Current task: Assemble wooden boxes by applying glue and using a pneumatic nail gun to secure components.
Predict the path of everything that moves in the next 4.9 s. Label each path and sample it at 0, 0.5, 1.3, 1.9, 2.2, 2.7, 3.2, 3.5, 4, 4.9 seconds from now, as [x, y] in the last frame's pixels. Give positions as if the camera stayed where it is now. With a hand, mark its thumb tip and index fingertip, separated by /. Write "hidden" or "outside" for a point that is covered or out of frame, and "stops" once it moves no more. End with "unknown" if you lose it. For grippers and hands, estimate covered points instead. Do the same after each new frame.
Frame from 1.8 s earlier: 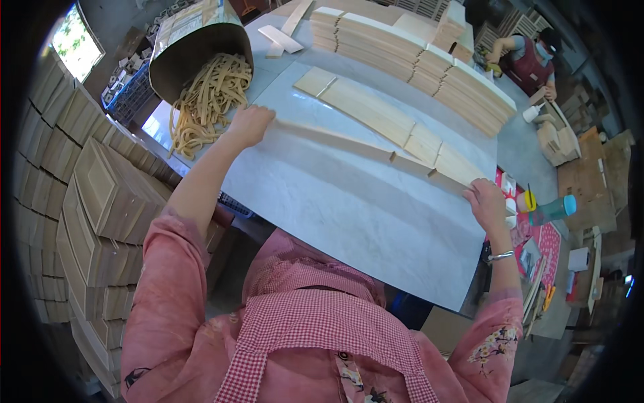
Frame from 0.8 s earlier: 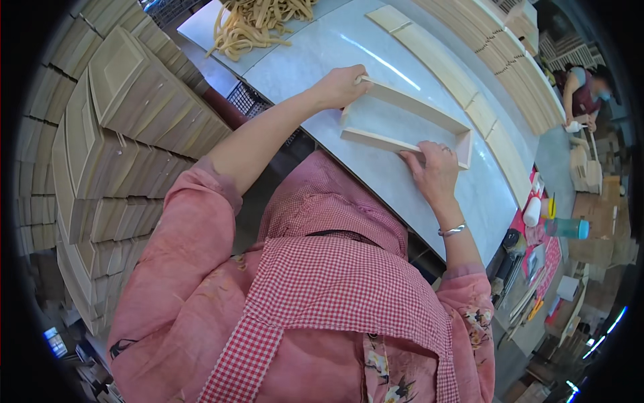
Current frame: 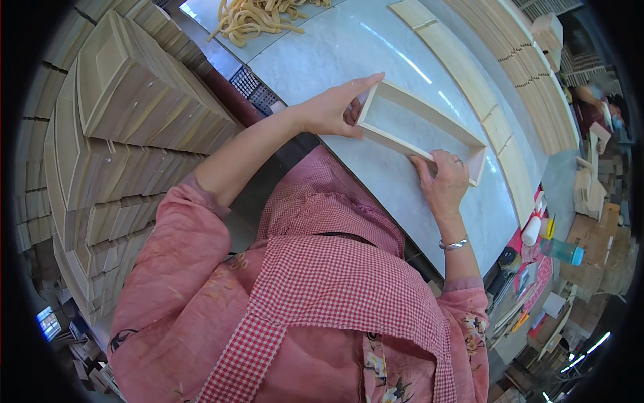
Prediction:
grooved wooden strip folding into a box frame: [421, 134] [426, 129] [397, 132] [407, 126] [413, 126] [414, 132] [414, 137] [433, 124] [419, 130] [416, 129]
tan rubber band: hidden hidden [290, 27] [372, 15] [417, 49] [373, 68] [375, 77] [373, 82] [431, 173] hidden
left hand: [356, 137]/[378, 83] [359, 136]/[384, 81] [367, 140]/[387, 106] [363, 138]/[387, 84] [359, 136]/[383, 76] [356, 137]/[369, 66] [355, 138]/[373, 72] [355, 131]/[372, 78] [349, 133]/[366, 79] [341, 131]/[353, 95]
right hand: [417, 159]/[431, 157] [367, 136]/[365, 123] [312, 42]/[309, 34] [385, 25]/[385, 27] [427, 46]/[427, 51] [390, 79]/[393, 84] [382, 85]/[386, 91] [375, 125]/[384, 132] [481, 196]/[486, 180] [433, 125]/[450, 107]

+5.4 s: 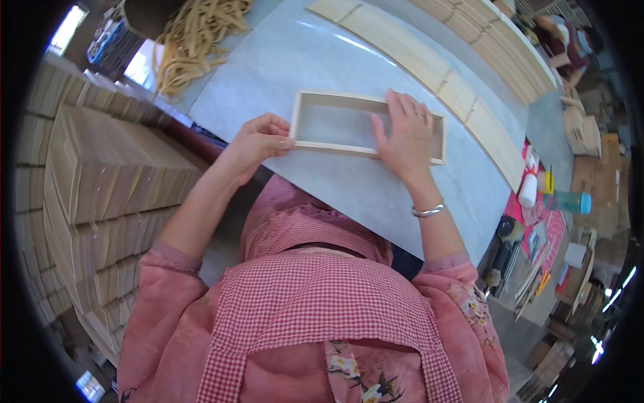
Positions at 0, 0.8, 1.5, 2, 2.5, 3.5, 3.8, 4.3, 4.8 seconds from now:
grooved wooden strip folding into a box frame: [366, 127] [381, 142] [386, 146] [389, 141] [390, 134] [383, 138] [381, 139] [387, 144] [388, 143]
white glue bottle with red nozzle: [528, 187] [528, 187] [530, 184] [509, 179] [387, 158] [393, 119] [418, 135] [465, 171] [488, 196]
left hand: [289, 141]/[289, 132] [287, 100]/[294, 95] [274, 127]/[280, 144] [314, 145]/[310, 123] [322, 147]/[319, 128] unknown
right hand: [379, 119]/[393, 94] [464, 167]/[459, 170] [522, 190]/[530, 199] [514, 191]/[520, 185] [388, 168]/[415, 145] [385, 127]/[421, 107] [409, 140]/[445, 125] [460, 175]/[489, 170] [484, 199]/[508, 198]

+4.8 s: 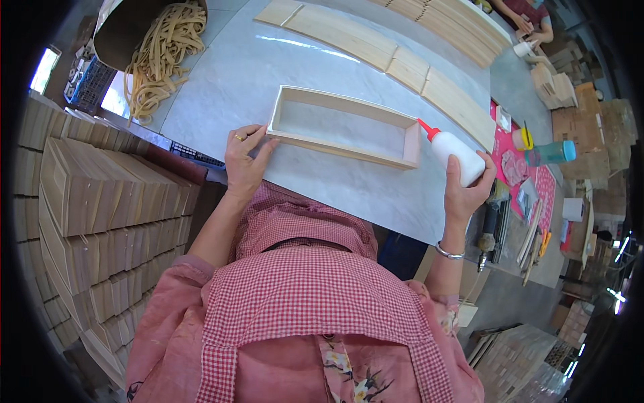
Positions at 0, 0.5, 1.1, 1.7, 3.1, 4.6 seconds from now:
white glue bottle with red nozzle: [456, 155] [455, 192] [333, 156] [380, 170] [511, 163] [506, 151]
right hand: [452, 158]/[477, 152] [452, 197]/[478, 189] [331, 166]/[362, 141] [374, 177]/[406, 158] [508, 166]/[517, 176] [517, 265]/[535, 264]

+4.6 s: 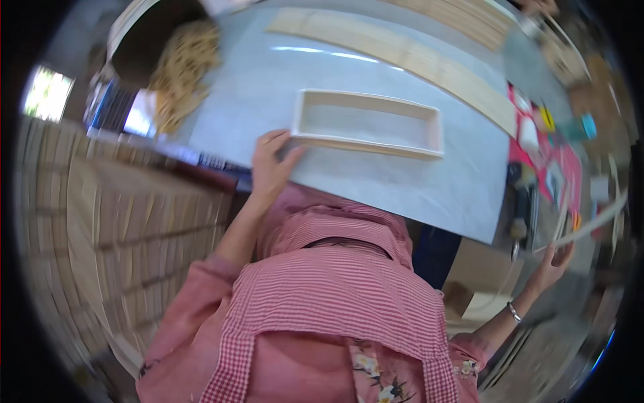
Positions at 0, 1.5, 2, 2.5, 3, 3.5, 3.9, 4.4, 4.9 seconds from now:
grooved wooden strip folding into a box frame: [368, 124] [351, 147] [369, 148] [371, 150] [390, 151] [322, 144] [324, 144] [323, 145] [371, 153]
flat rectangular wooden panel: [587, 226] [355, 120] [369, 121] [373, 122] [388, 123] [364, 121] [365, 122] [364, 122] [372, 124]
gold and black pneumatic nail gun: [520, 191] [520, 191] [520, 191] [520, 191] [519, 183] [532, 174] [488, 166] [486, 162] [485, 169]
left hand: [300, 150]/[290, 134] [294, 140]/[288, 133] [290, 140]/[284, 134] [286, 141]/[282, 137] [342, 144]/[335, 114] [410, 150]/[405, 127] [415, 147]/[409, 126] [415, 148]/[409, 125] [305, 145]/[305, 116]
right hand: [549, 247]/[566, 244] [412, 147]/[398, 103] [447, 156]/[447, 152] [439, 160]/[440, 160] [510, 200]/[527, 190] [518, 195]/[528, 192] [483, 188]/[493, 178] [480, 185]/[493, 177] [481, 190]/[494, 180]

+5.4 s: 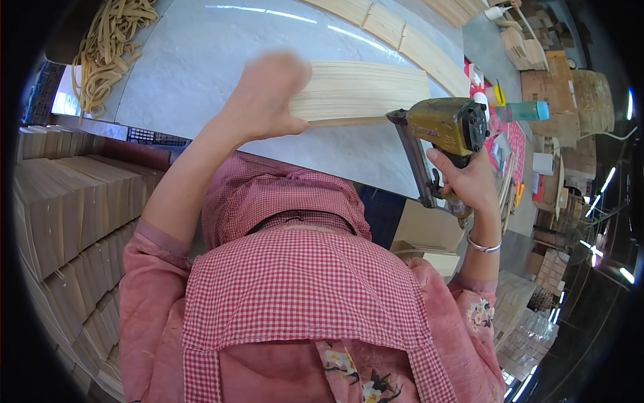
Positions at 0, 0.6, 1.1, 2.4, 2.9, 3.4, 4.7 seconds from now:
grooved wooden strip folding into a box frame: [347, 122] [329, 122] [290, 106] [239, 79] [245, 80] [249, 87] [241, 91]
flat rectangular wooden panel: [354, 92] [355, 89] [344, 82] [261, 50] [266, 50] [268, 56] [259, 61]
gold and black pneumatic nail gun: [443, 131] [415, 128] [354, 126] [308, 151] [298, 151] [318, 140] [345, 107]
left hand: [294, 117]/[292, 86] [288, 123]/[287, 90] [293, 124]/[287, 89] [206, 21]/[193, 22] [201, 22]/[191, 24] [201, 26]/[191, 32] [196, 28]/[179, 23]
right hand: [432, 155]/[443, 144] [408, 158]/[419, 140] [364, 157]/[375, 140] [320, 173]/[330, 157] [313, 174]/[323, 157] [332, 167]/[342, 147] [358, 142]/[369, 123]

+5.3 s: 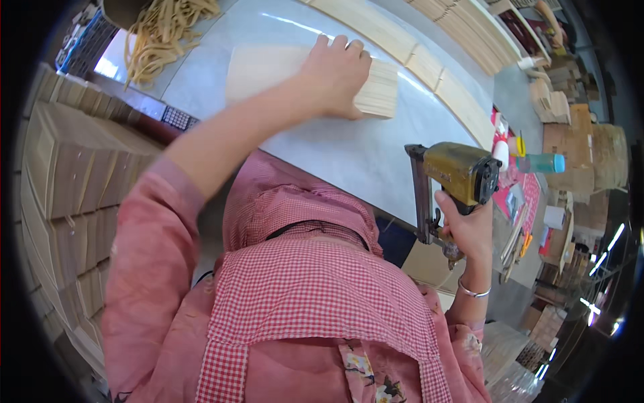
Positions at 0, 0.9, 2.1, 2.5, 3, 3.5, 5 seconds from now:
grooved wooden strip folding into a box frame: [372, 116] [384, 126] [364, 128] [275, 117] [281, 118] [283, 118] [343, 132]
flat rectangular wooden panel: [302, 79] [314, 106] [349, 100] [335, 98] [334, 98] [332, 92] [343, 105]
gold and black pneumatic nail gun: [458, 176] [451, 135] [430, 127] [391, 138] [354, 141] [351, 134] [508, 197]
left hand: [352, 105]/[358, 58] [371, 119]/[363, 76] [344, 125]/[340, 67] [291, 147]/[267, 75] [295, 147]/[273, 77] [296, 146]/[272, 77] [277, 161]/[280, 150]
right hand: [440, 197]/[447, 194] [440, 156]/[447, 159] [423, 156]/[434, 151] [377, 172]/[388, 155] [339, 177]/[352, 157] [339, 171]/[352, 150] [495, 207]/[497, 210]

